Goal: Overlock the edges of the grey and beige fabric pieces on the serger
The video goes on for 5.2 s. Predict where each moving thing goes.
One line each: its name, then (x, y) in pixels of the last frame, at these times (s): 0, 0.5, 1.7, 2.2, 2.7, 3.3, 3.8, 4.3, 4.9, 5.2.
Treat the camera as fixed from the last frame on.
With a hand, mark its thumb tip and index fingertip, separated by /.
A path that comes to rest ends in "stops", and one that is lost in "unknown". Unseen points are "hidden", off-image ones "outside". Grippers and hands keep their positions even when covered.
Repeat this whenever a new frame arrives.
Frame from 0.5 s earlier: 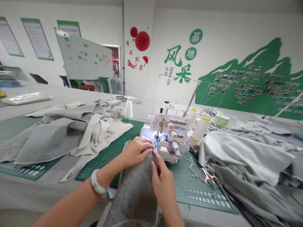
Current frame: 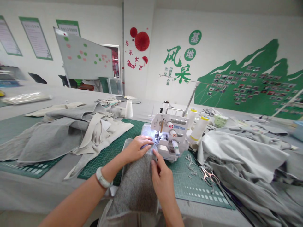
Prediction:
grey fabric piece: (136, 184) (137, 180) (139, 166) (138, 166) (138, 166) (137, 163) (137, 160) (137, 159) stops
left hand: (151, 147)/(155, 145) (150, 147)/(154, 146) (152, 144)/(152, 148) (150, 146)/(153, 145) (151, 148)/(154, 146) (151, 148)/(155, 145) (144, 146)/(155, 143) (143, 146)/(153, 145) (145, 144)/(152, 147) (146, 146)/(154, 144)
right hand: (154, 162)/(153, 152) (155, 162)/(152, 152) (154, 162)/(151, 152) (153, 162)/(152, 152) (152, 160)/(151, 151) (150, 158)/(150, 148) (148, 159)/(149, 148) (146, 160)/(148, 148) (143, 162)/(147, 148) (146, 163)/(149, 149)

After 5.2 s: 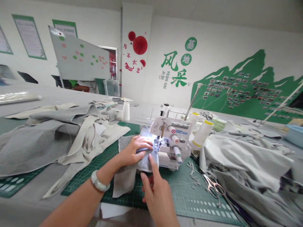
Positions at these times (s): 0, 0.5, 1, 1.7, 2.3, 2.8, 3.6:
left hand: (145, 153)/(154, 151) (145, 152)/(153, 152) (141, 149)/(152, 148) (145, 149)/(152, 149) (148, 151)/(153, 149) stops

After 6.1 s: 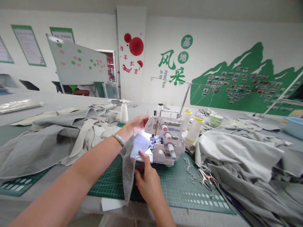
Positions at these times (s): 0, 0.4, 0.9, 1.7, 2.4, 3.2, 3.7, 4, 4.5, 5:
grey fabric piece: (132, 154) (128, 170) (134, 182) (127, 201) (125, 200) (125, 186) stops
left hand: (153, 116)/(155, 119) (141, 151)/(147, 149) (147, 162)/(153, 155) (148, 162)/(152, 153) (146, 164)/(151, 153) (143, 126)/(143, 127) unknown
right hand: (138, 172)/(139, 152) (138, 172)/(137, 159) (140, 183)/(145, 173) outside/(130, 213) (147, 167)/(149, 154) (148, 164)/(148, 155) (147, 164)/(149, 155) stops

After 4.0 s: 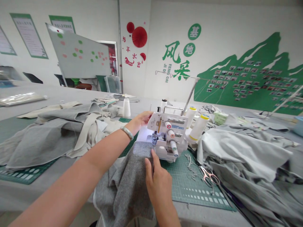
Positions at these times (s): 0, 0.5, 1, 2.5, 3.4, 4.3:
grey fabric piece: (129, 182) (129, 181) (128, 183) (126, 193) (126, 191) (129, 187)
right hand: (148, 161)/(151, 151) (147, 161)/(152, 151) (147, 162)/(152, 151) (147, 167)/(151, 153) stops

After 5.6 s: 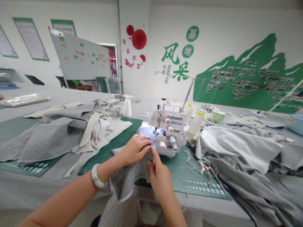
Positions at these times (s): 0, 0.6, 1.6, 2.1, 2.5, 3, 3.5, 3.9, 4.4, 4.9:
grey fabric piece: (133, 172) (131, 170) (128, 168) (127, 165) (127, 164) (126, 163) (127, 162) (127, 161) (128, 159) (130, 161)
left hand: (150, 147)/(154, 145) (149, 147)/(153, 145) (149, 144)/(154, 143) (149, 141)/(153, 140) (147, 142)/(152, 141) (148, 141)/(153, 139) (149, 138)/(153, 138) (149, 139)/(153, 138) (149, 137)/(152, 136) (147, 136)/(146, 138)
right hand: (151, 162)/(151, 148) (149, 162)/(150, 147) (148, 164)/(150, 148) (144, 163)/(149, 147) (143, 164)/(148, 146) (143, 163)/(148, 146) (144, 163)/(149, 146) (144, 163)/(149, 145) (144, 161)/(149, 143) (143, 158)/(148, 141)

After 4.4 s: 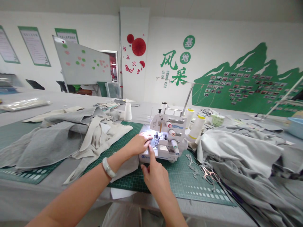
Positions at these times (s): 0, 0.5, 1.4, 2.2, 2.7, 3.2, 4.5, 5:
grey fabric piece: (130, 163) (131, 166) (133, 166) (138, 172) (134, 171) (138, 173) stops
left hand: (150, 141)/(154, 140) (149, 140)/(148, 142) (147, 143)/(145, 145) (127, 148)/(126, 149) (116, 133)/(115, 131) (147, 140)/(148, 138) (161, 112)/(160, 117) (163, 118)/(161, 120)
right hand: (146, 166)/(150, 148) (145, 162)/(150, 145) (147, 157)/(147, 149) (154, 166)/(157, 162) (150, 183)/(147, 180) (145, 200)/(143, 203) (153, 154)/(152, 149) (153, 155)/(152, 148)

